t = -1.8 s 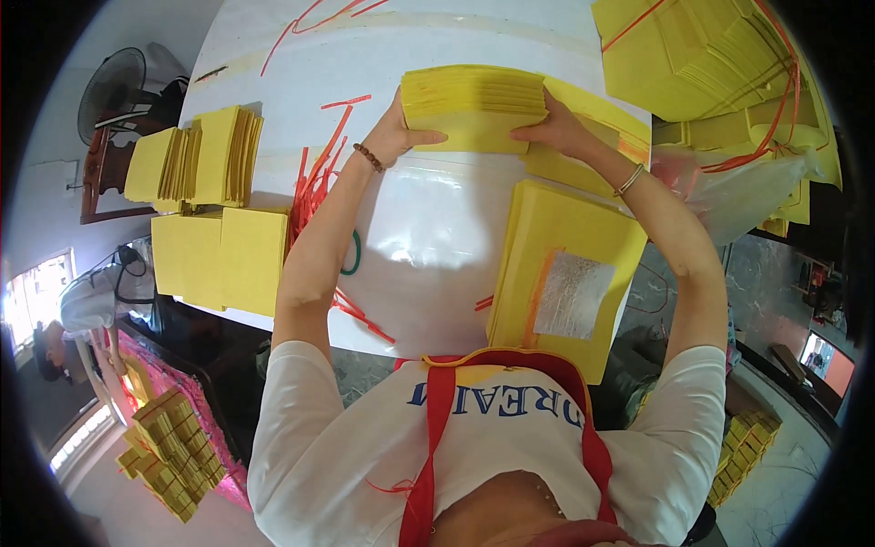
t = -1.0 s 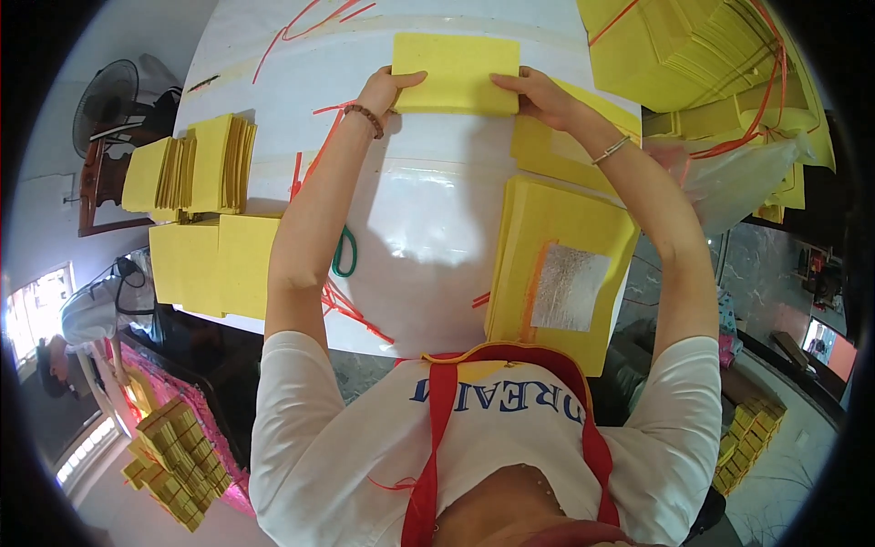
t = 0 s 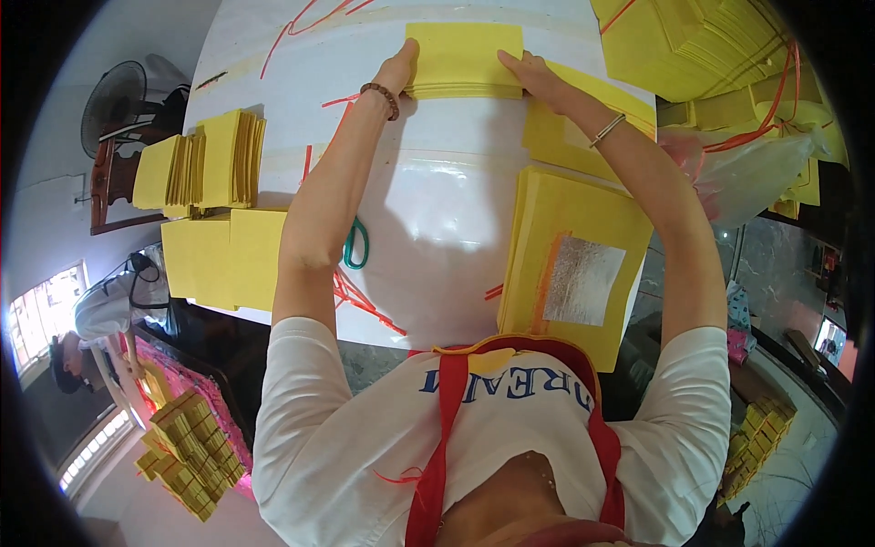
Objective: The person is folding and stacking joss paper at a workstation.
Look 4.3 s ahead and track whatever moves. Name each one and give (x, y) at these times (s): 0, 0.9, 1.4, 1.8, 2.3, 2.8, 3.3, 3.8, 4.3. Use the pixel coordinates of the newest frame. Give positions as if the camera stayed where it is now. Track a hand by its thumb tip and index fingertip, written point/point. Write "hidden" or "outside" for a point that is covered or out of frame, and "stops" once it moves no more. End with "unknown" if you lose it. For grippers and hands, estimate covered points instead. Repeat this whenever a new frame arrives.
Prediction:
stack of folded yellow joss paper: (465, 59) (436, 105) stops
pile of unfolded silver-foil joss paper: (574, 268) (574, 268) (572, 257) (570, 261) (570, 263) (558, 348) stops
bunch of yellow silver-foil sheets: hidden hidden hidden hidden (566, 253) (579, 272) stops
left hand: (409, 40)/(419, 60) (378, 41)/(388, 55) (490, 190)/(498, 175) (508, 232)/(520, 198) (480, 211)/(502, 192) (521, 356)/(547, 331) (525, 342)/(530, 335) (527, 332)/(526, 324) (529, 321)/(524, 314)
right hand: (496, 54)/(507, 66) (581, 52)/(563, 50) (646, 259)/(632, 230) (627, 260)/(606, 232) (654, 277)/(641, 240) (617, 339)/(597, 308) (632, 337)/(597, 305) (636, 335)/(600, 299) (605, 355)/(602, 309)

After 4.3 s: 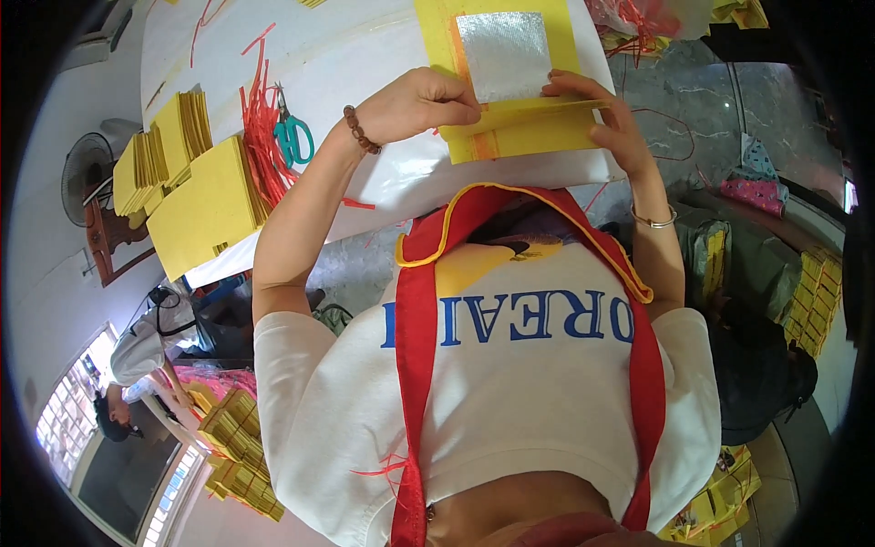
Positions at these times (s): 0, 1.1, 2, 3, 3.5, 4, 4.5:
bunch of yellow silver-foil sheets: (507, 60) (509, 53) (514, 91) (503, 82) (505, 77) (502, 85) (507, 86)
left hand: (473, 116)/(472, 120) (449, 141)/(483, 86) (453, 139)/(463, 116) (456, 92)/(414, 42) (504, 116)/(520, 45) (533, 167)/(546, 97) (513, 134)/(527, 96)
right hand: (584, 126)/(556, 82) (570, 105)/(557, 93) (573, 132)/(565, 116) (564, 100)/(562, 84) (562, 97)/(559, 81) (564, 126)/(568, 87) (545, 159)/(532, 130)

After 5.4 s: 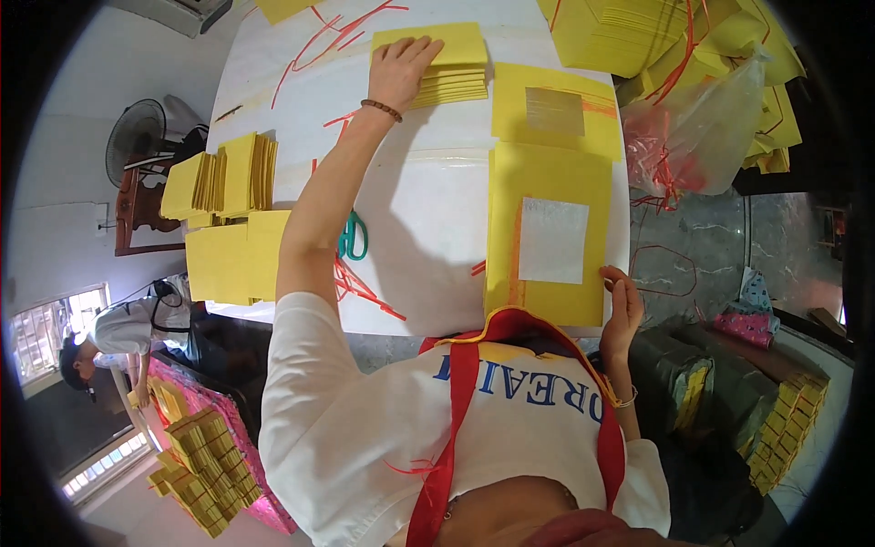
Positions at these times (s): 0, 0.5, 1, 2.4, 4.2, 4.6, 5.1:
bunch of yellow silver-foil sheets: (550, 237) (550, 237) (550, 237) (554, 233) (557, 225) (549, 270) (550, 252)
left hand: (418, 61)/(439, 42) (432, 81)/(449, 63) (432, 95)/(450, 61) (520, 292)/(527, 281) (505, 278)/(530, 256) (485, 288)/(522, 276) (496, 271)/(504, 258)
right hand: (620, 282)/(606, 270) (615, 282)/(604, 273) (612, 285)/(603, 271) (621, 275)/(593, 261) (600, 273)/(597, 252) (591, 299)/(598, 276) (582, 291)/(583, 274)

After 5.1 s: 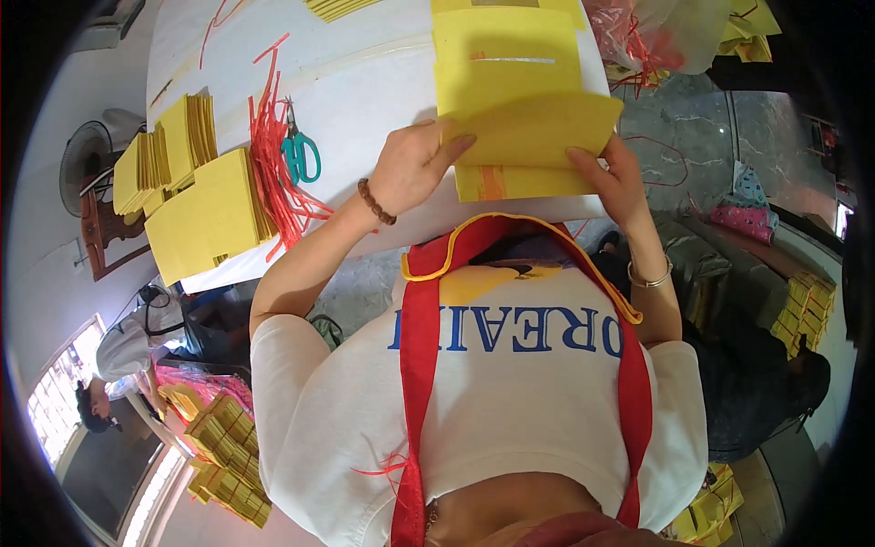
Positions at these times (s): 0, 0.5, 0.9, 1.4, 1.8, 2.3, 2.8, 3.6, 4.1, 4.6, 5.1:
stack of folded yellow joss paper: (339, 8) (339, 8) (339, 8) (339, 8) (339, 8) (339, 8) (339, 8) (339, 8) (339, 8) outside outside
bunch of yellow silver-foil sheets: (521, 120) (511, 110) (508, 109) (509, 110) (505, 112) (510, 114) (513, 115) outside outside hidden hidden
left hand: (461, 148)/(467, 134) (463, 119)/(456, 105) (462, 109)/(449, 86) (531, 138)/(530, 93) (524, 148)/(523, 98) (501, 177)/(519, 121) (502, 163)/(523, 128) outside outside outside outside
right hand: (568, 158)/(564, 140) (565, 134)/(569, 105) (562, 130)/(566, 103) (561, 132)/(565, 106) (555, 172)/(568, 129) (538, 196)/(529, 158) (542, 191)/(539, 155) (612, 73)/(600, 63) outside outside outside

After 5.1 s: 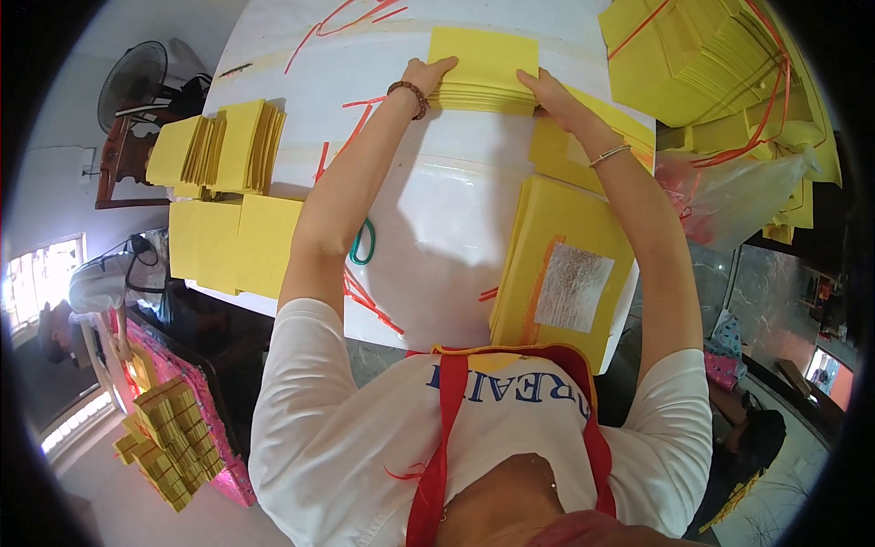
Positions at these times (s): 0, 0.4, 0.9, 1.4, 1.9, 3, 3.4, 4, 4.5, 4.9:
stack of folded yellow joss paper: (483, 68) (488, 67) (485, 74) (498, 68) (599, 124) (615, 258) (616, 264) (598, 264) (567, 168) (485, 86)
left hand: (454, 60)/(428, 64) (466, 64)/(464, 71) (455, 97)/(421, 40) (470, 90)/(439, 30) (528, 113)/(526, 49) (550, 149)/(540, 90) (566, 154)/(538, 107) (565, 158)/(516, 116) (452, 61)/(461, 64) (444, 81)/(428, 74)
right hand: (514, 69)/(519, 74) (522, 79)/(522, 78) (519, 107)/(531, 54) (547, 76)/(538, 56) (637, 124)/(598, 109) (632, 161)/(585, 142) (630, 165)/(589, 146) (627, 167)/(579, 150) (605, 98)/(583, 87) (509, 73)/(505, 84)

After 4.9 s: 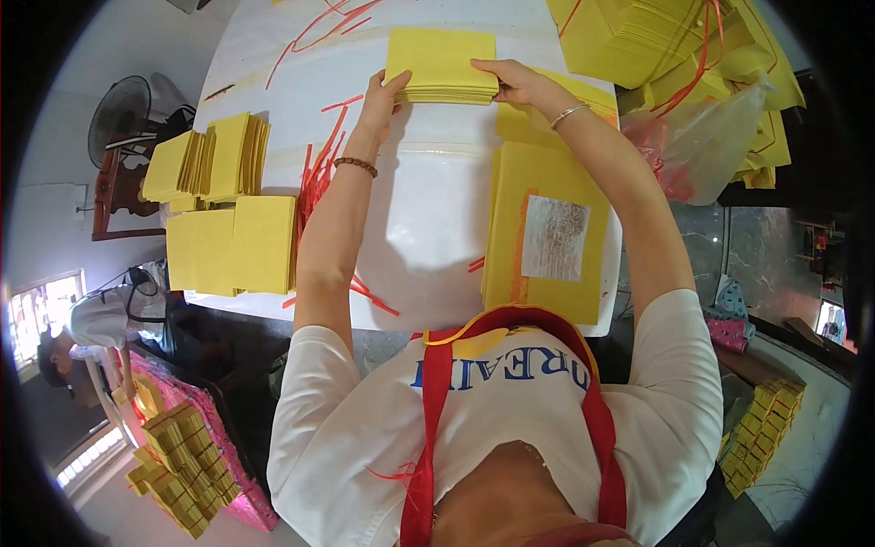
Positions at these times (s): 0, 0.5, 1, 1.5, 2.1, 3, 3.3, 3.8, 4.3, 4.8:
stack of folded yellow joss paper: (442, 64) (438, 65) (423, 141) (423, 141) (423, 141) (423, 141) (423, 141) hidden hidden hidden
left hand: (409, 73)/(395, 71) (404, 69)/(399, 77) (375, 59)/(361, 77) (478, 204)/(483, 187) (506, 305)/(519, 291) (514, 274)/(525, 257) (508, 268)/(524, 245) (518, 303)/(547, 273) (511, 276)/(541, 242) (507, 273)/(540, 222)
right hand: (467, 58)/(466, 70) (463, 53)/(466, 71) (561, 49)/(544, 46) (637, 242)/(628, 222) (598, 275)/(581, 271) (580, 278)/(583, 253) (581, 276)/(585, 249) (582, 277)/(580, 266) (581, 273)/(584, 249) (578, 279)/(584, 250)

